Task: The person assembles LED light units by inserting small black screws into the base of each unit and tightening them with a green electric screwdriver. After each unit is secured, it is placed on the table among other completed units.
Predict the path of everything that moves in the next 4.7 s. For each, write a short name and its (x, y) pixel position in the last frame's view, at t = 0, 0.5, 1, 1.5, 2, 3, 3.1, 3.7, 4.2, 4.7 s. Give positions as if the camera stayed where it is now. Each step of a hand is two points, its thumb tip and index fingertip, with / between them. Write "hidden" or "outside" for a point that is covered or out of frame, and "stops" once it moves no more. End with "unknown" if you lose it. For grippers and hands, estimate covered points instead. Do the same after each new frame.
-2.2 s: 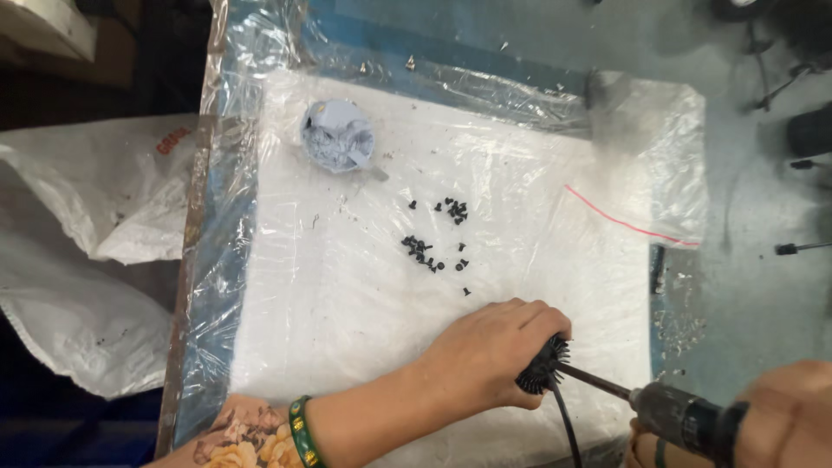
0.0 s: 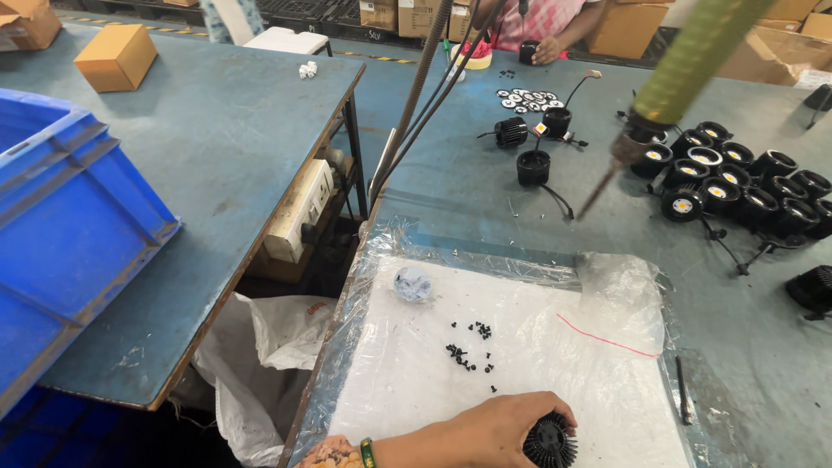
black finned LED unit with cable: (550, 442) (544, 444) (532, 448) (527, 445) outside (536, 465) (536, 466) outside outside outside
left hand: outside/(565, 429) outside/(564, 428) outside/(558, 431) outside/(549, 422) outside/(566, 445) outside/(561, 434) outside/(561, 435) outside/(574, 456) outside/(577, 459) outside/(579, 465)

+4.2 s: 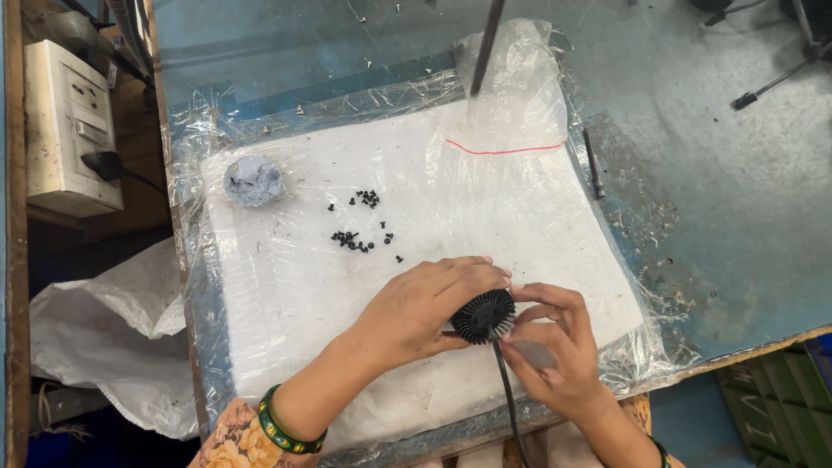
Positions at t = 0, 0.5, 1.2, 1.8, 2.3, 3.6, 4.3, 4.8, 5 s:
black finned LED unit with cable: (482, 315) (485, 320) (475, 303) (464, 290) (453, 292) (454, 293) (487, 333) (481, 321) (484, 324)
left hand: (476, 348)/(503, 282) (483, 350)/(505, 288) (480, 342)/(492, 266) (480, 337)/(477, 258) (464, 338)/(470, 258) (466, 337)/(470, 260) (487, 371)/(507, 298) (493, 360)/(498, 279) (499, 342)/(511, 293)
right hand: (502, 341)/(511, 331) (505, 351)/(507, 364) (525, 338)/(532, 332) (587, 318)/(561, 308) (648, 282)/(634, 320) (654, 283)/(635, 317) (665, 280)/(645, 318) (660, 278)/(641, 308) (659, 277)/(639, 306)

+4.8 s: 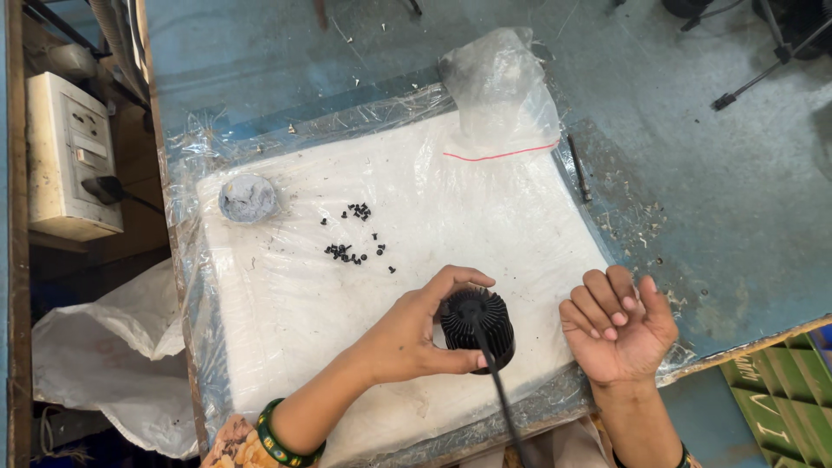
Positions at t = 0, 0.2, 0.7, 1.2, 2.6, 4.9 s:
black finned LED unit with cable: (476, 328) (479, 332) (467, 303) (460, 296) (749, 185) outside
left hand: (489, 366)/(491, 286) (494, 348)/(505, 299) (455, 274)/(483, 266) (428, 244)/(487, 285) (439, 294)/(439, 268) unknown
right hand: (652, 278)/(635, 309) (651, 277)/(633, 307) (532, 341)/(539, 322) (465, 350)/(507, 300) (707, 193)/(791, 160) outside

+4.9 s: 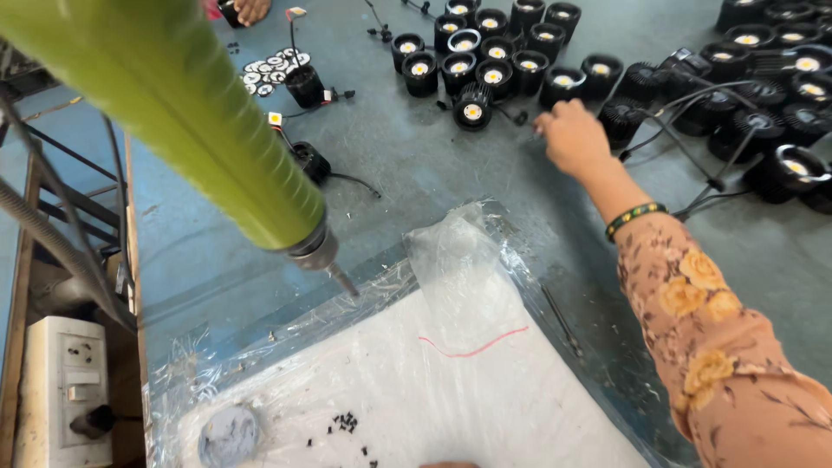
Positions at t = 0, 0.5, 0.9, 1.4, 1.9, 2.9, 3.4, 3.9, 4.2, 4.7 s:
black finned LED unit with cable: (473, 109) (472, 168) (460, 253) (463, 237) (463, 237) (463, 237) (459, 239) (470, 214) (458, 206) (527, 322)
black finned LED unit with cable: (563, 86) (528, 188) (544, 277) (545, 281) (545, 281) (545, 281) (545, 281) (545, 281) (545, 281) hidden
black finned LED unit with cable: hidden (521, 147) (517, 229) (519, 228) (519, 228) (519, 228) (519, 228) (519, 228) (519, 228) hidden
black finned LED unit with cable: (599, 75) (565, 159) (572, 235) (573, 236) (573, 236) (573, 236) (573, 236) (573, 236) (573, 236) hidden
thin dark metal rod: (560, 320) (560, 320) (594, 343) (635, 371) (606, 347) (323, 310) (310, 319) stops
right hand: (545, 131)/(538, 125) (529, 240)/(517, 230) (560, 358)/(550, 325) (603, 355)/(597, 340) (595, 341)/(598, 323) (356, 281)/(348, 280) (457, 239)/(454, 235) (481, 236)/(475, 186) (462, 216)/(461, 173) (537, 352)/(506, 271)

